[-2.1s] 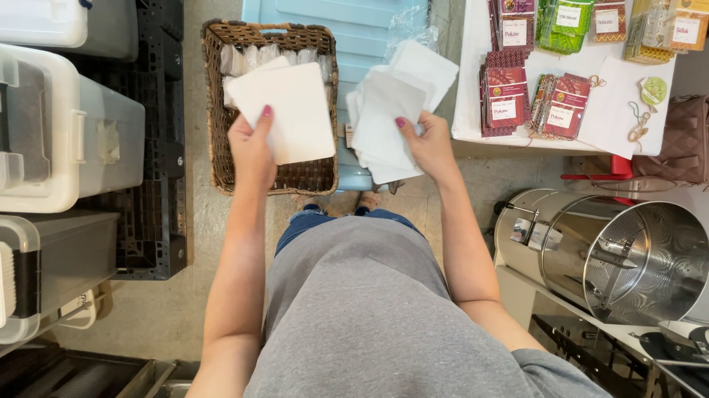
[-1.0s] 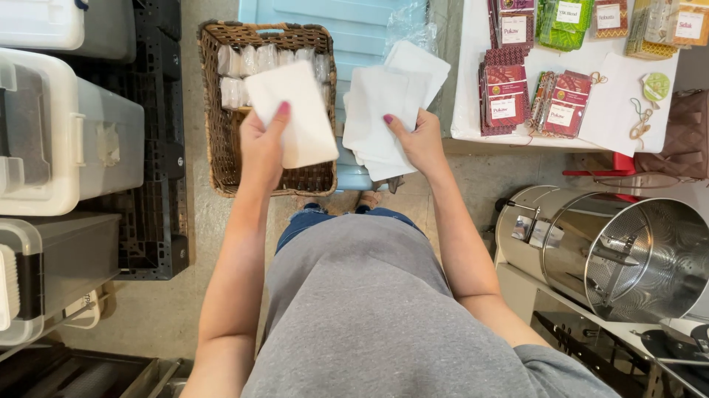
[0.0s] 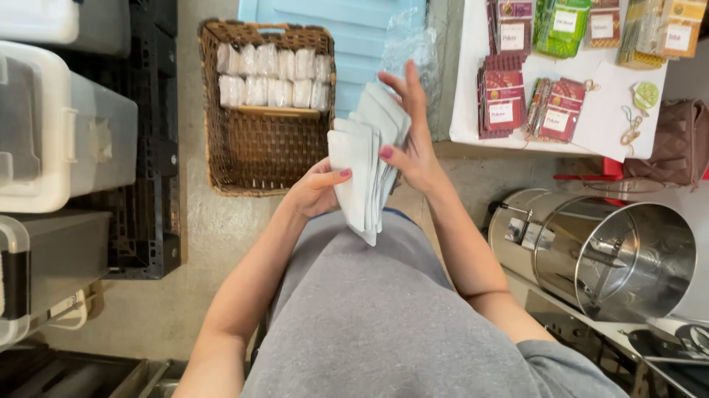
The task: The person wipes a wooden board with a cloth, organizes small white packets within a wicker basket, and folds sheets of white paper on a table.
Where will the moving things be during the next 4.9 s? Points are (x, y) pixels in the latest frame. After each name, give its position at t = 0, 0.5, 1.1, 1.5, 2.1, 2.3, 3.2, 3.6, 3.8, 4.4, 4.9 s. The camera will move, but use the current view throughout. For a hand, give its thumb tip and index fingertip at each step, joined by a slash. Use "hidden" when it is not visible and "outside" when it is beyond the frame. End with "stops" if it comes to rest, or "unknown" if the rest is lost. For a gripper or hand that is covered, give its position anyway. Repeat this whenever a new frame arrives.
stack of flat white pouches: (366, 160) (353, 203) (338, 185) (313, 180) (272, 158) (251, 143) (250, 102) (235, 74) (223, 81) stops
slotted wooden board: (278, 111) (278, 111) (278, 111) (278, 111) (278, 111) (278, 111) (270, 105) (266, 103) (264, 104) (271, 106) (268, 100)
left hand: (350, 175)/(365, 163) (340, 205)/(356, 179) (326, 180)/(354, 167) (315, 187)/(334, 173) (288, 155)/(278, 131) (249, 140)/(275, 143) (266, 133)/(222, 77) (257, 103)/(217, 86) (253, 100)/(213, 84) (216, 113)/(181, 105) (239, 96)/(205, 93)
right hand: (383, 150)/(411, 64) (384, 160)/(322, 161) (331, 165)/(324, 141) (284, 164)/(284, 128) (243, 116)/(252, 124) (234, 152)/(240, 73) (252, 102)/(258, 90) (240, 78)/(251, 65) (228, 84)/(235, 66) (224, 98)/(220, 81) (229, 83)/(224, 76)

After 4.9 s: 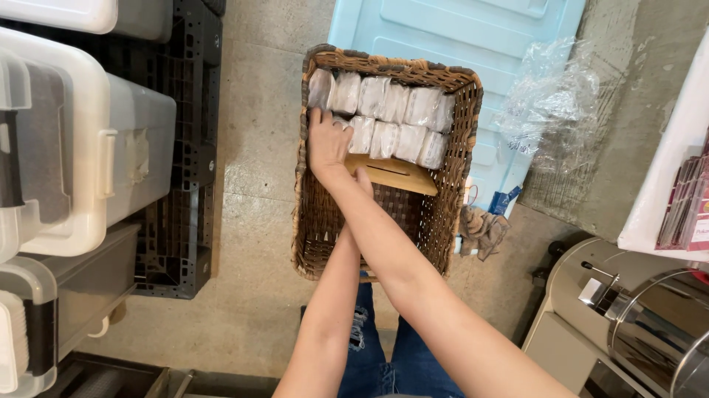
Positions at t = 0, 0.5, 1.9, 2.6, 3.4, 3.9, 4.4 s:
slotted wooden board: (390, 174) (407, 173) (386, 164) (408, 161) (419, 162) (429, 164) (456, 168)
left hand: (346, 158)/(296, 144) (360, 161)/(318, 155) (358, 166)/(329, 159) (372, 163)/(348, 158) (366, 165)/(347, 159) (365, 168)/(353, 163) (377, 182)/(357, 172)
right hand: (319, 122)/(315, 113) (336, 151)/(343, 120) (395, 179)/(396, 153) (410, 176)/(418, 145) (412, 176)/(417, 149) (413, 176)/(417, 152) (429, 108)/(439, 105)

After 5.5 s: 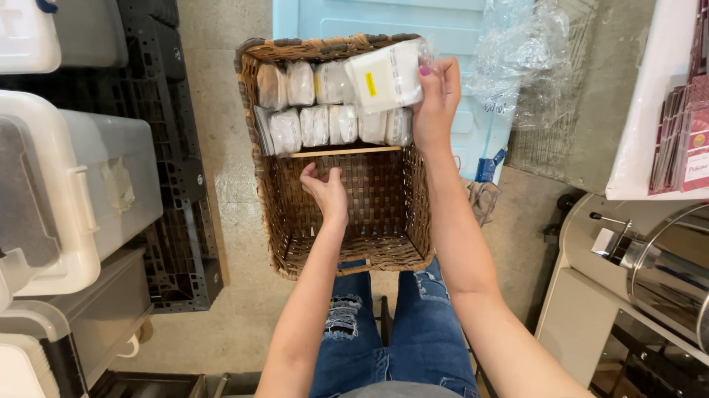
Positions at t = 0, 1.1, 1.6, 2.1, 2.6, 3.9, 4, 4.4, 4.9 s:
clear packet of white filters with yellow label: (385, 77) (346, 98) (356, 94) (353, 96) (352, 99) (351, 100) (351, 100) (399, 97) (431, 98)
left hand: (336, 170)/(315, 165) (356, 130)/(317, 102) (351, 128)/(320, 82) (345, 129)/(316, 85) (343, 131)/(314, 85) (341, 133)/(317, 85) (341, 133)/(318, 85) (360, 129)/(350, 97) (368, 92)/(392, 72)
right hand: (420, 71)/(427, 78) (385, 124)/(403, 115) (389, 107)/(390, 83) (385, 113)/(386, 90) (384, 116)/(384, 96) (380, 118)/(383, 99) (381, 118)/(383, 99) (408, 124)/(428, 96) (433, 127)/(450, 99)

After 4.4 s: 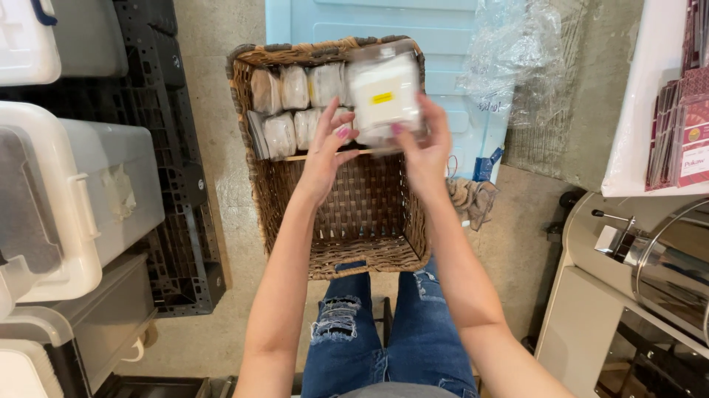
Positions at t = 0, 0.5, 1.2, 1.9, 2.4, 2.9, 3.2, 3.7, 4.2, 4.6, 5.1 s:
clear packet of white filters with yellow label: (384, 96) (417, 98) (373, 84) (373, 82) (378, 80) (373, 85) (371, 87) (370, 80) stops
left hand: (347, 129)/(337, 98) (358, 92)/(381, 72) (356, 100)/(352, 81) (355, 106)/(345, 83) (358, 86)/(352, 90) (345, 84)/(339, 83) (348, 77)/(341, 81) (347, 74)/(341, 75) (305, 105)/(308, 86) (285, 136)/(291, 122) (277, 147)/(283, 136)
right hand: (394, 124)/(414, 95) (421, 126)/(437, 97) (376, 92)/(375, 82) (377, 77)/(372, 66) (380, 77)/(394, 57) (369, 84)/(382, 74) (371, 91)/(383, 78) (368, 85)/(387, 58) (367, 107)/(371, 70) (341, 116)/(348, 90) (314, 108)/(316, 91)

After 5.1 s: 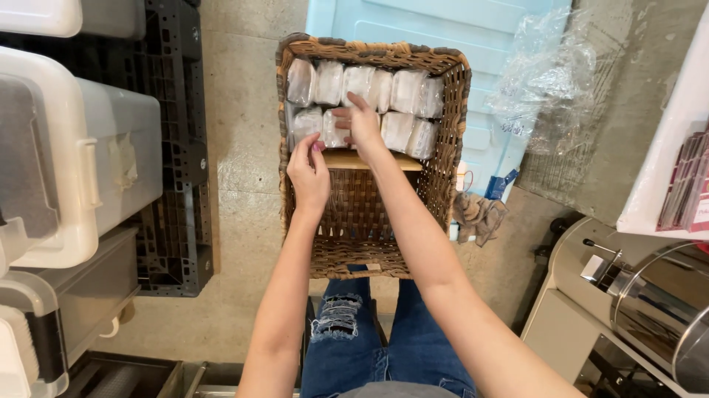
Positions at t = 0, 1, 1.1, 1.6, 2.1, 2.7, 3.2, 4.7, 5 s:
slotted wooden board: (360, 161) (361, 174) (363, 176) (365, 173) (366, 165) (369, 158) (377, 160) stops
left hand: (312, 146)/(320, 135) (337, 180)/(312, 194) (338, 182)/(317, 194) (332, 184)/(313, 183) (334, 160)/(312, 160) (337, 150)/(312, 150) (453, 236)/(427, 194) outside outside
right hand: (350, 110)/(351, 93) (375, 165)/(382, 156) (383, 184)/(408, 177) (392, 185)/(403, 177) (386, 166)/(407, 164) (393, 152)/(419, 159) (448, 189)/(432, 183) outside outside

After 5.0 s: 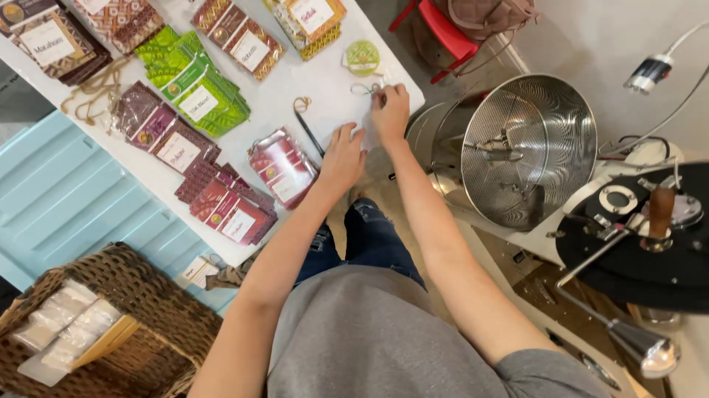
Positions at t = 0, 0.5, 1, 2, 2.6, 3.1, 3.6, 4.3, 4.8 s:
small tag with twine loop: (376, 93) (367, 59) (356, 56) (256, 51) stops
round green tag: (362, 57) (360, 52) (350, 56) (233, 51) stops
white sheet of paper: (349, 116) (349, 116) (349, 116) (352, 109) (387, 99) (345, 99) (328, 113) (321, 115) (320, 122)
left hand: (365, 153)/(363, 130) (376, 123)/(357, 97) (386, 126)/(357, 95) (310, 122)/(299, 110) (355, 151)/(344, 133) (356, 118)/(343, 106) (320, 126)/(313, 123) (314, 129)/(288, 123) (348, 123)/(348, 115)
right hand: (376, 96)/(379, 94) (364, 69)/(368, 51) (370, 56)/(363, 55) (356, 114)/(359, 80) (408, 107)/(425, 87) (372, 187)/(353, 147) (379, 93)/(380, 91) (366, 106)/(366, 104) (348, 154)/(354, 127)

